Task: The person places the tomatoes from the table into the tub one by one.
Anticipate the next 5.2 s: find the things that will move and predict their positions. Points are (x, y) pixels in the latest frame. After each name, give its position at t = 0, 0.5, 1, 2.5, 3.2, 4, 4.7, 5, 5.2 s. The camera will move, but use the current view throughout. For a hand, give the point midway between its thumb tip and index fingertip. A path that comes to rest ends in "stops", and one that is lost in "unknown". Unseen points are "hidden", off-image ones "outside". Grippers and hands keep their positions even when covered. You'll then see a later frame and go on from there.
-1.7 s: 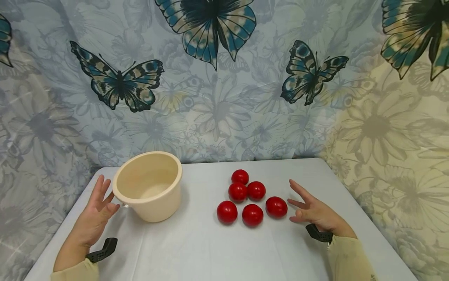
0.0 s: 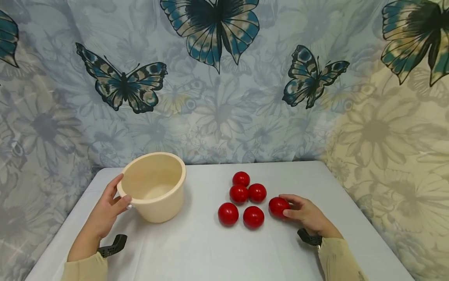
red tomato: (279, 208) (285, 200) (269, 171) (176, 169) (162, 190) stops
right hand: (287, 206) (295, 197) (279, 166) (176, 164) (180, 167) (239, 163) (266, 206) (263, 210) (262, 213)

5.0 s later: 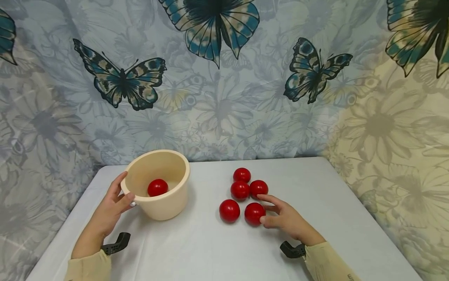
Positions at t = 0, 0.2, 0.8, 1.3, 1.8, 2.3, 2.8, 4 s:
red tomato: (255, 214) (255, 214) (255, 214) (256, 212) (262, 200) (247, 178) (224, 168) (176, 174)
right hand: (264, 207) (263, 210) (261, 213) (262, 210) (269, 199) (254, 176) (231, 164) (180, 170)

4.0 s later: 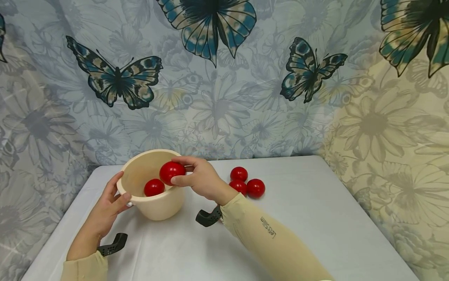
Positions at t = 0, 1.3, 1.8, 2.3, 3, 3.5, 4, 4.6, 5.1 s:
red tomato: (173, 173) hidden (172, 183) stops
right hand: (177, 169) (176, 171) (189, 167) (221, 177) (248, 198) (248, 203) (242, 208) (237, 209) (235, 209)

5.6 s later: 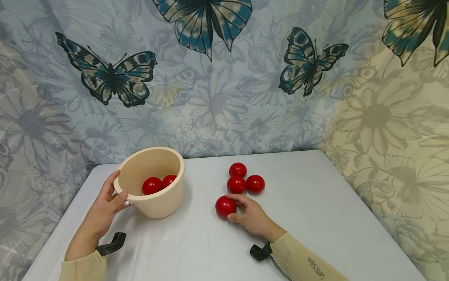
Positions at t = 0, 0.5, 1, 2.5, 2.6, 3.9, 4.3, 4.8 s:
red tomato: (226, 207) (226, 207) (227, 205) (207, 177) (202, 175) (144, 188) (144, 188) hidden
right hand: (232, 207) (233, 208) (234, 205) (217, 176) (211, 174) (172, 167) (172, 167) (179, 168)

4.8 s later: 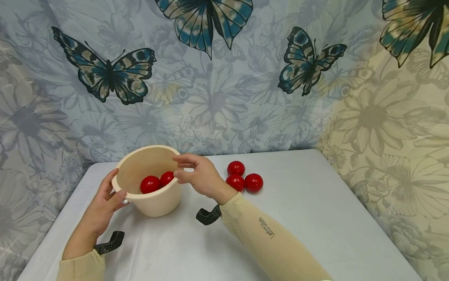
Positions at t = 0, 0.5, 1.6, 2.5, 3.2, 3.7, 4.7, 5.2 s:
right hand: (178, 167) (203, 175) (261, 185) (267, 184) (261, 178) (259, 180) (264, 177) (256, 174)

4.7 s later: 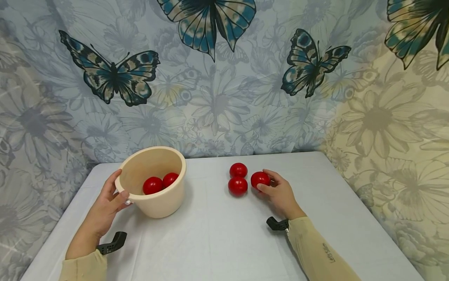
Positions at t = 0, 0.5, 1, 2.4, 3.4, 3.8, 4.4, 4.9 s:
red tomato: (260, 181) (253, 179) (237, 174) (167, 155) (157, 171) stops
right hand: (266, 179) (258, 176) (242, 171) (168, 151) (179, 150) (211, 166) (248, 182) (251, 190)

